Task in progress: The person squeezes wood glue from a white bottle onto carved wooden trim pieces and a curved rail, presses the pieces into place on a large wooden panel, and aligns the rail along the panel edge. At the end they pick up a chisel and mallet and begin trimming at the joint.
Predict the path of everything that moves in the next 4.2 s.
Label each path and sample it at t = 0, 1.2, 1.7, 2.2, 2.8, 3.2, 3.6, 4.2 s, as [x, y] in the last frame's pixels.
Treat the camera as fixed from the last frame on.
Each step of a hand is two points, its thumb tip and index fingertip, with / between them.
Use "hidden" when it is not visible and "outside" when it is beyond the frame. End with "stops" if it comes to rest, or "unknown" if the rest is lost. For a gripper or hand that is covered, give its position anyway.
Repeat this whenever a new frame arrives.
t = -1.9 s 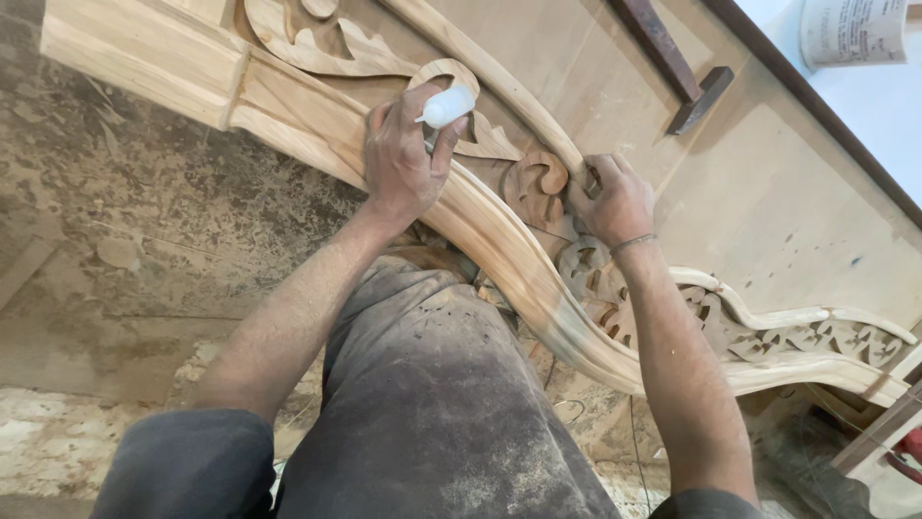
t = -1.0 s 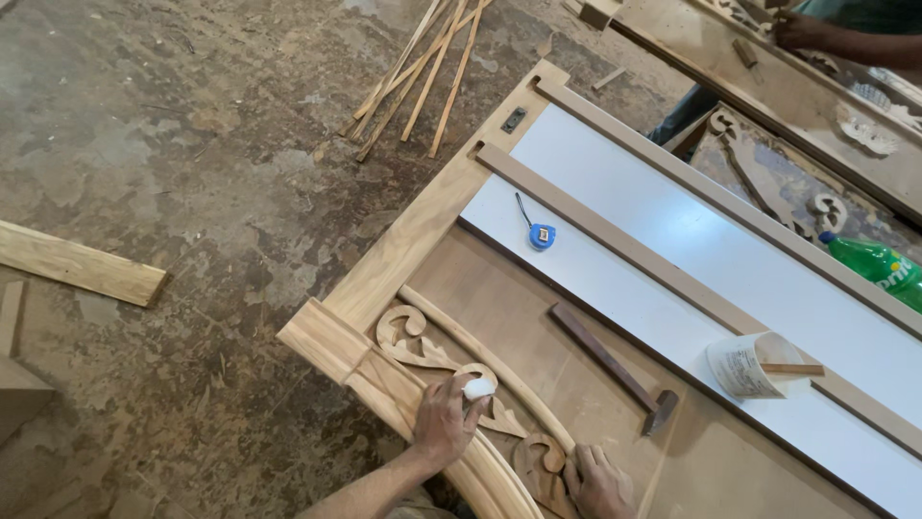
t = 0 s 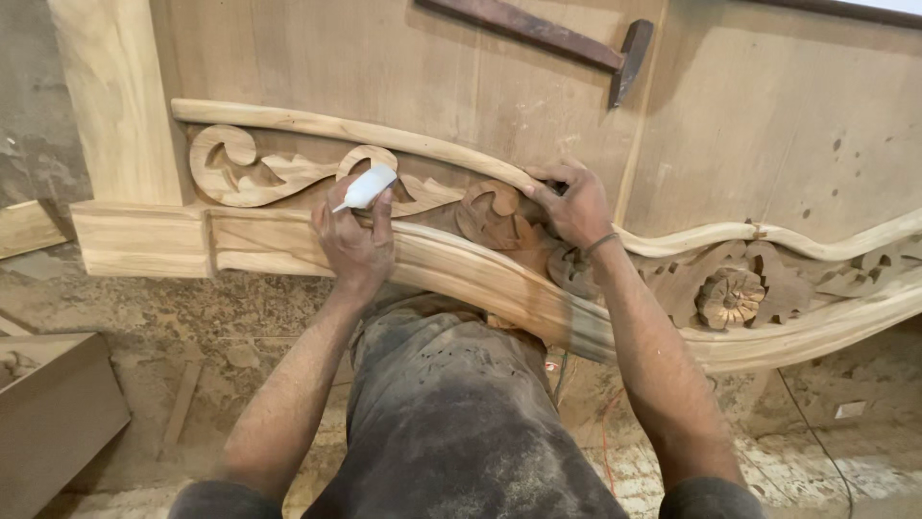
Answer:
small white glue bottle: [369, 186] [348, 202] [344, 228] [516, 263] [693, 240] [668, 228] [595, 229] [478, 227]
left hand: [388, 190]/[362, 176] [372, 202]/[344, 190] [369, 230]/[336, 216] [521, 276]/[511, 239] [405, 237]/[383, 217] [412, 232]/[387, 216] [418, 213]/[405, 193] [482, 248]/[467, 215]
right hand: [527, 190]/[532, 171] [587, 208]/[583, 199] [614, 221]/[624, 210] [522, 288]/[526, 251] [675, 232]/[699, 227] [662, 241]/[671, 228] [597, 242]/[609, 218] [491, 246]/[490, 215]

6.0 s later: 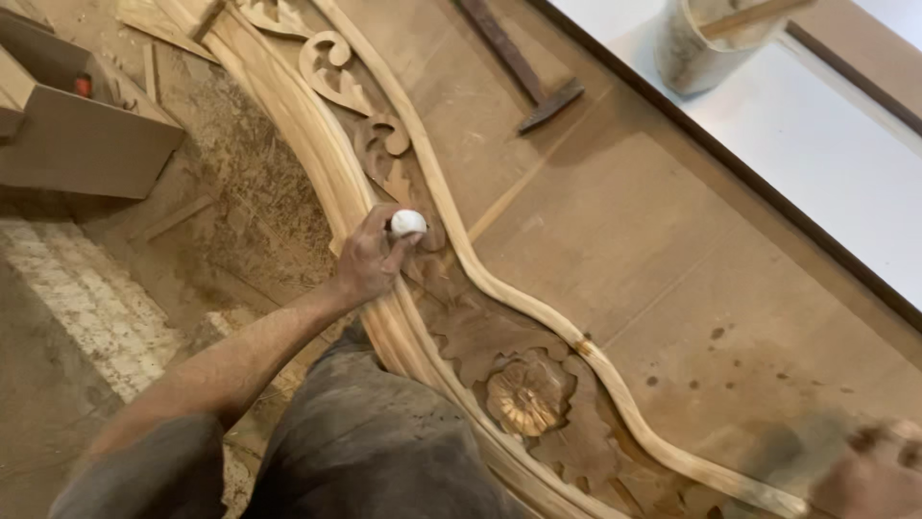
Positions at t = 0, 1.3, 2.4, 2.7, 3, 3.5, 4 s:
small white glue bottle: [406, 225] [312, 112] [308, 110] [303, 108] [299, 106] [284, 106] [379, 200]
left hand: [413, 238]/[403, 213] [324, 125]/[312, 96] [319, 123]/[309, 98] [312, 120]/[302, 96] [308, 119]/[298, 93] [295, 117]/[281, 93] [367, 200]/[389, 183]
right hand: [858, 394]/[838, 399] [426, 191]/[441, 174] [410, 195]/[437, 182] [413, 195]/[443, 180] [403, 209]/[439, 198] [467, 242]/[482, 246] [368, 216]/[401, 197]

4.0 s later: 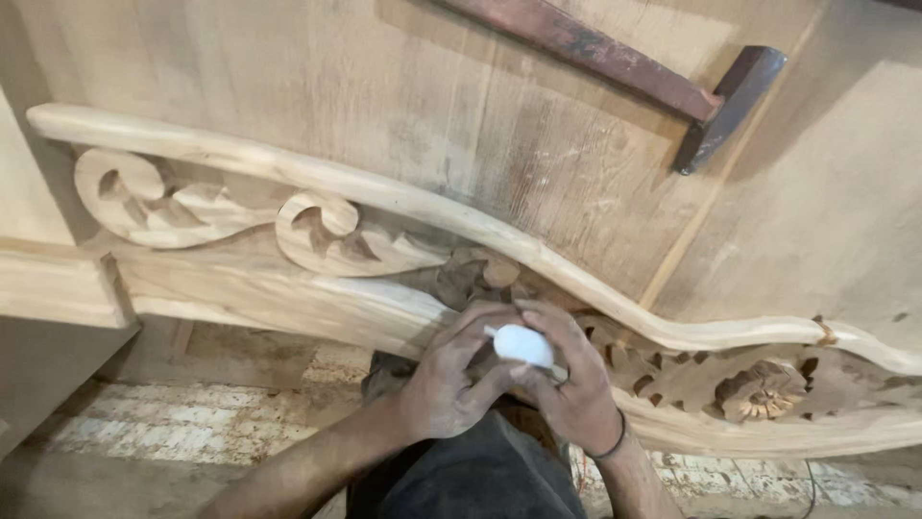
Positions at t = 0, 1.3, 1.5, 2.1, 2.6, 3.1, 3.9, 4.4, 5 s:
small white glue bottle: [521, 346] [597, 303] [598, 303] [602, 302] [597, 307] [592, 310] [604, 308] [592, 305] [611, 302]
left hand: [516, 363]/[518, 319] [360, 237]/[339, 220] stops
right hand: [519, 367]/[535, 317] [581, 315]/[608, 297] [582, 312]/[610, 295] [585, 312]/[613, 293] [579, 316]/[606, 296] [575, 319]/[601, 298] [589, 321]/[611, 300] [577, 316]/[602, 299] [598, 316]/[618, 295]

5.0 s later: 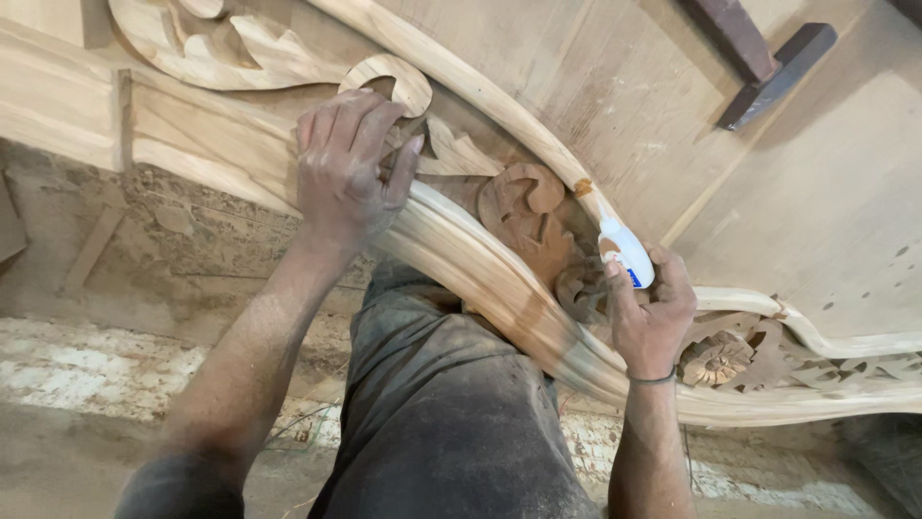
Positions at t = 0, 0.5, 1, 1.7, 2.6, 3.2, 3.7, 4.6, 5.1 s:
small white glue bottle: [625, 252] [623, 254] [621, 254] [625, 256] [627, 253] [670, 243] [714, 281] [687, 205] [642, 241]
left hand: [416, 138]/[397, 112] [401, 148]/[383, 112] [399, 154]/[376, 120] [400, 157]/[377, 120] [396, 163]/[369, 122] [391, 172]/[360, 130] [382, 196]/[343, 153] [408, 136]/[386, 94] [524, 224]/[525, 184]
right hand: [612, 263]/[632, 247] [617, 267]/[639, 246] [612, 265]/[635, 245] [615, 265]/[639, 246] [619, 263]/[635, 243] [661, 254]/[681, 243] [691, 265]/[696, 258] [670, 211]/[699, 195] [632, 262]/[649, 234]

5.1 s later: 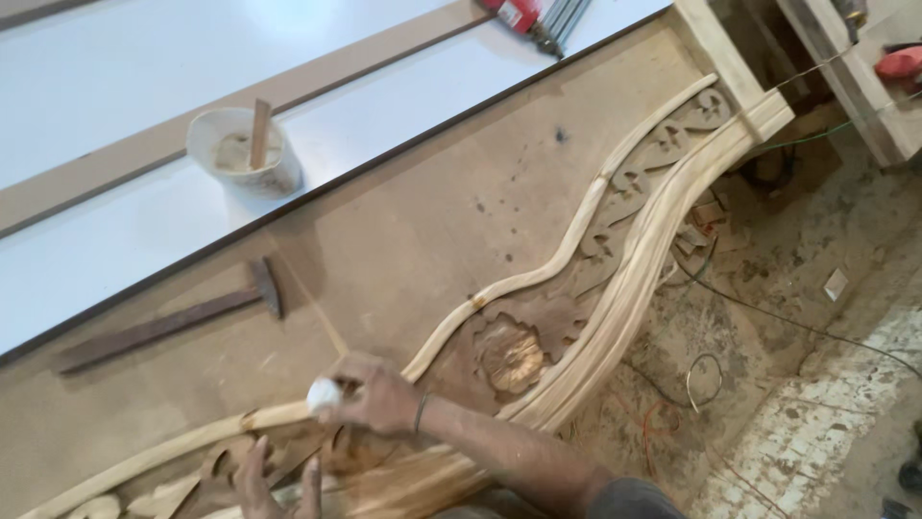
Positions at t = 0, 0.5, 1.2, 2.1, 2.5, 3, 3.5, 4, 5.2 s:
small white glue bottle: [324, 395] [444, 273] [480, 204] [476, 215] [470, 223] [472, 216] [472, 214] [474, 212] [472, 193]
left hand: [305, 453]/[266, 441] [456, 276]/[443, 265] [489, 209]/[479, 191] [485, 218]/[474, 202] [479, 222]/[468, 211] [481, 217]/[471, 205] [481, 217]/[471, 202] [482, 215]/[472, 199] [487, 203]/[469, 188]
right hand: [327, 412]/[332, 384] [559, 195]/[580, 178] [631, 85]/[656, 71] [641, 73]/[677, 65] [643, 50]/[665, 30] [639, 79]/[674, 70] [672, 52]/[667, 34] [658, 70]/[657, 60] unknown

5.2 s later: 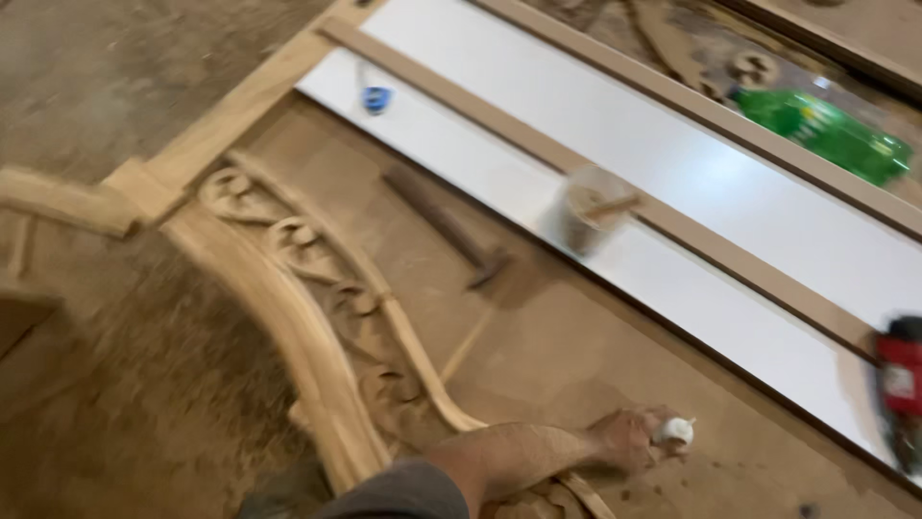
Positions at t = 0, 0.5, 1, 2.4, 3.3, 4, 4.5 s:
small white glue bottle: [674, 431] [202, 342] [88, 278] [67, 126] [70, 148] [56, 211] [52, 207]
left hand: [675, 454]/[676, 425] [213, 353]/[217, 337] [99, 282]/[98, 267] [70, 137]/[80, 124] [71, 155]/[80, 143] [67, 217]/[63, 202] [63, 213]/[61, 200]

